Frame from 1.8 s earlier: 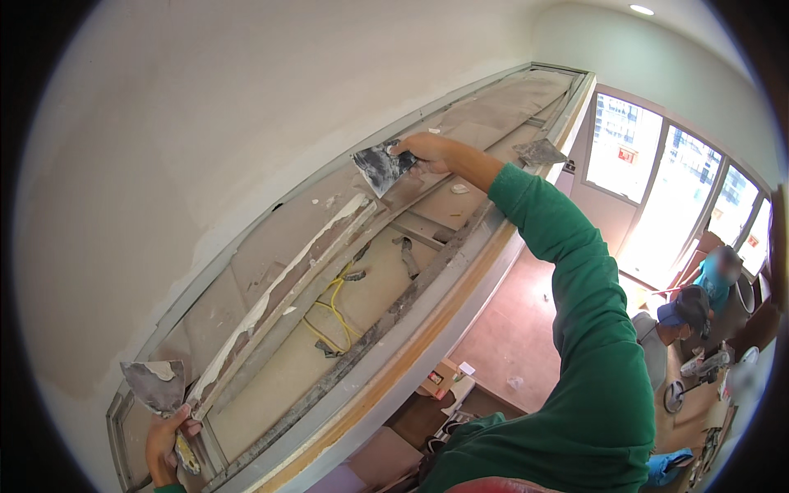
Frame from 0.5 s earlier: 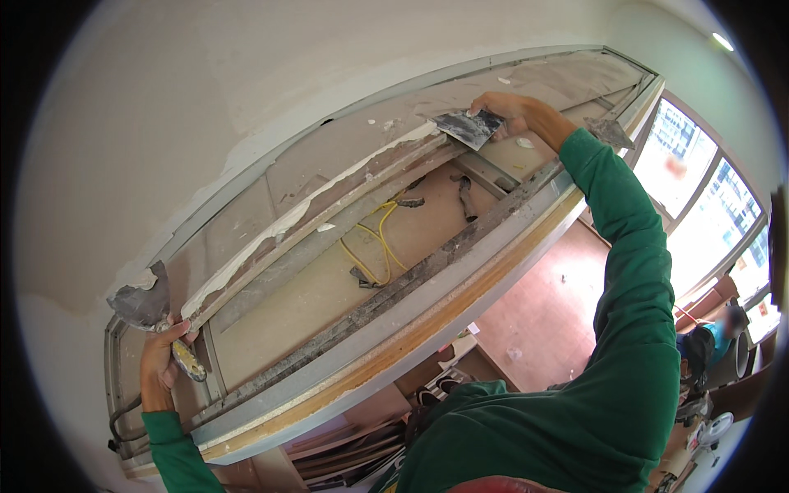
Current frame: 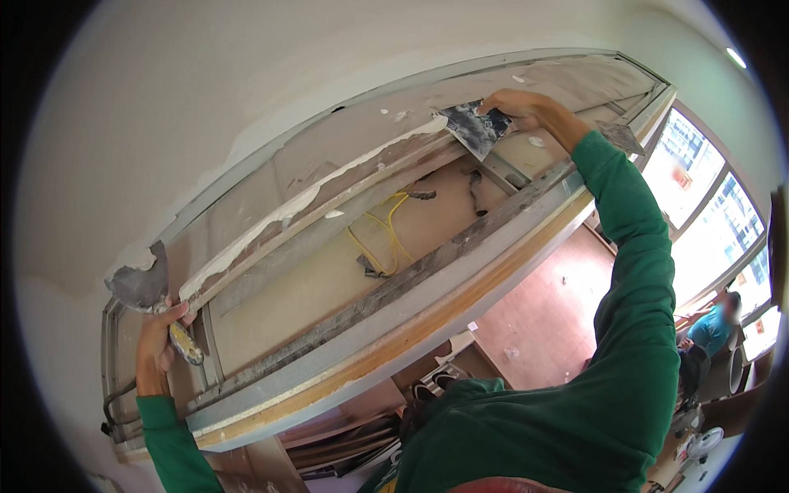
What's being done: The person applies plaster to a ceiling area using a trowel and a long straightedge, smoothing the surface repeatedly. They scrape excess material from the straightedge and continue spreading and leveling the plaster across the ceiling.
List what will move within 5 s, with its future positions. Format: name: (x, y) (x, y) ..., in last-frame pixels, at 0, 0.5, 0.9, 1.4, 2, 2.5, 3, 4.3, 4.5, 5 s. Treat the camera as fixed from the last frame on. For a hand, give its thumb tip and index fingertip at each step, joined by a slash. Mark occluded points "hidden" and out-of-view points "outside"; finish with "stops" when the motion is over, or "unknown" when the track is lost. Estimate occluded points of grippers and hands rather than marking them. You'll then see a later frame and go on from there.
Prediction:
putty knife with yellow handle: (155, 303) (164, 296) (165, 299) (165, 297) (170, 296) (168, 293) (182, 305) (185, 291) (160, 286) (116, 315)
dark flat handleless scraper: (476, 128) (425, 142) (395, 156) (314, 210) (268, 248) (242, 263) (216, 149) (245, 149) (250, 167) (169, 275)
long narrow plasterboard strip: (314, 201) (287, 226) (264, 243) (261, 248) (257, 243) (301, 236) (314, 220) stops
left hand: (182, 305)/(173, 294) (190, 297)/(185, 285) (192, 298)/(184, 285) (185, 289)/(192, 280) (151, 258)/(181, 280) (137, 265)/(173, 294) (150, 277)/(212, 302) (121, 292)/(215, 276) (104, 291)/(178, 256) (189, 333)/(156, 311)
right hand: (478, 112)/(477, 119) (419, 124)/(430, 131) (393, 140)/(394, 147) (306, 192)/(311, 194) (268, 227)/(276, 221) (230, 246)/(229, 254) (214, 118)/(210, 119) (274, 152)/(244, 152) (266, 143)/(257, 148) (175, 243)/(166, 248)

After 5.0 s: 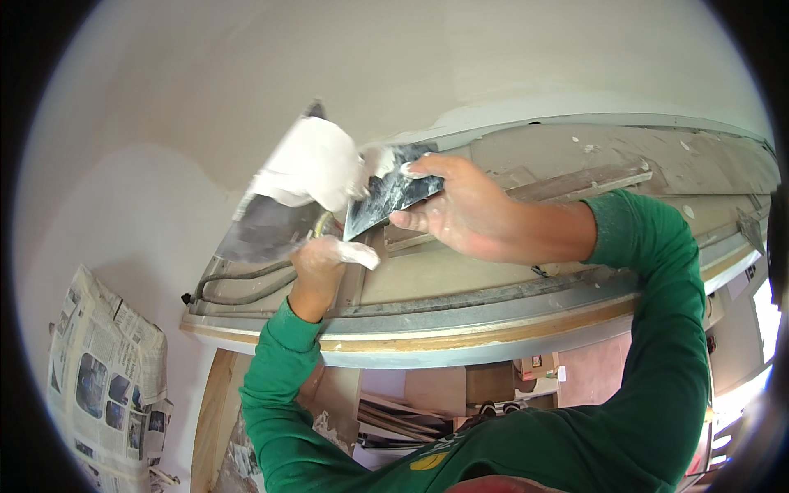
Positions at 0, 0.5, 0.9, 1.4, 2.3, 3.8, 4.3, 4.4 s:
putty knife with yellow handle: (302, 203) (390, 200) (380, 235) (430, 304) (408, 308) (361, 151) (340, 153) (340, 153)
dark flat handleless scraper: (388, 191) (442, 146) (488, 130) (503, 272) (483, 253) (476, 57) (501, 111) (499, 110)
left hand: (366, 248)/(348, 216) (405, 251)/(381, 173) (371, 209)/(395, 246) (390, 306)/(448, 326) (361, 340)/(447, 315) (359, 181)/(362, 140) (342, 184)/(334, 156) (341, 186)/(332, 159)
right hand: (409, 168)/(395, 169) (463, 121)/(446, 120) (523, 120)/(493, 111) (552, 282)/(478, 257) (528, 239)/(458, 220) (506, 59)/(481, 61) (510, 100)/(498, 94) (507, 100)/(496, 94)

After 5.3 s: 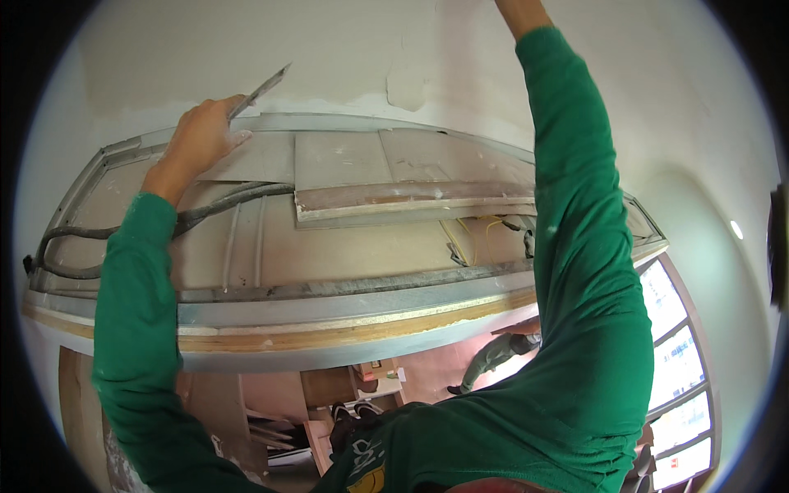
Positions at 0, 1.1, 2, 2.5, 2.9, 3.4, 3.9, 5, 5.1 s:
putty knife with yellow handle: (250, 97) (241, 102) (357, 213) (361, 196) (404, 156) (337, 199) (175, 72) (220, 92) (221, 89)
dark flat handleless scraper: hidden outside (548, 235) (415, 78) (459, 51) (350, 119) (383, 97) outside outside
left hand: (243, 135)/(241, 104) (234, 144)/(229, 110) (363, 269)/(378, 219) (368, 287)/(372, 207) (335, 189)/(420, 191) (188, 254)/(347, 230) (264, 155)/(245, 156) (250, 136)/(220, 91) (251, 134)/(217, 99)
right hand: outside outside (581, 272)/(543, 213) (459, 102)/(432, 66) (444, 132)/(436, 98) (366, 93)/(351, 116) (423, 83)/(398, 79) outside outside

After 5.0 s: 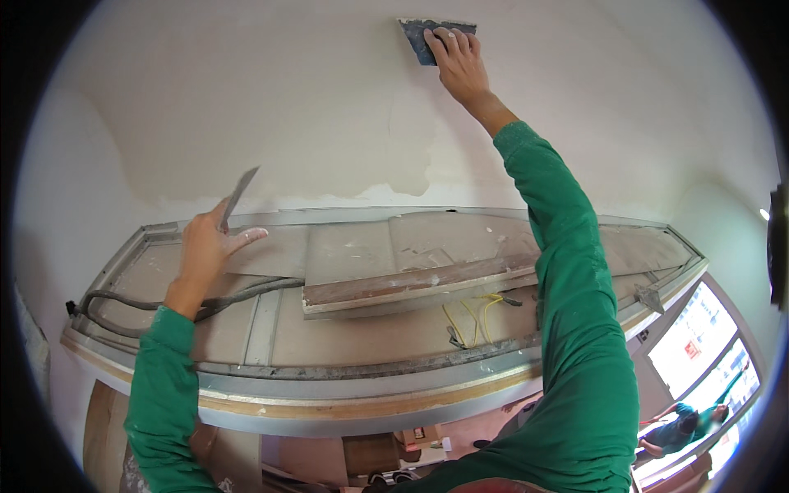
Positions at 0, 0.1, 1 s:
dark flat handleless scraper: (435, 39) (433, 39) (396, 199)
left hand: (264, 239)/(237, 198) (264, 238)/(235, 205) (263, 231)/(227, 234)
right hand: (445, 54)/(431, 34) (440, 53)/(426, 33) (410, 211)/(397, 189)

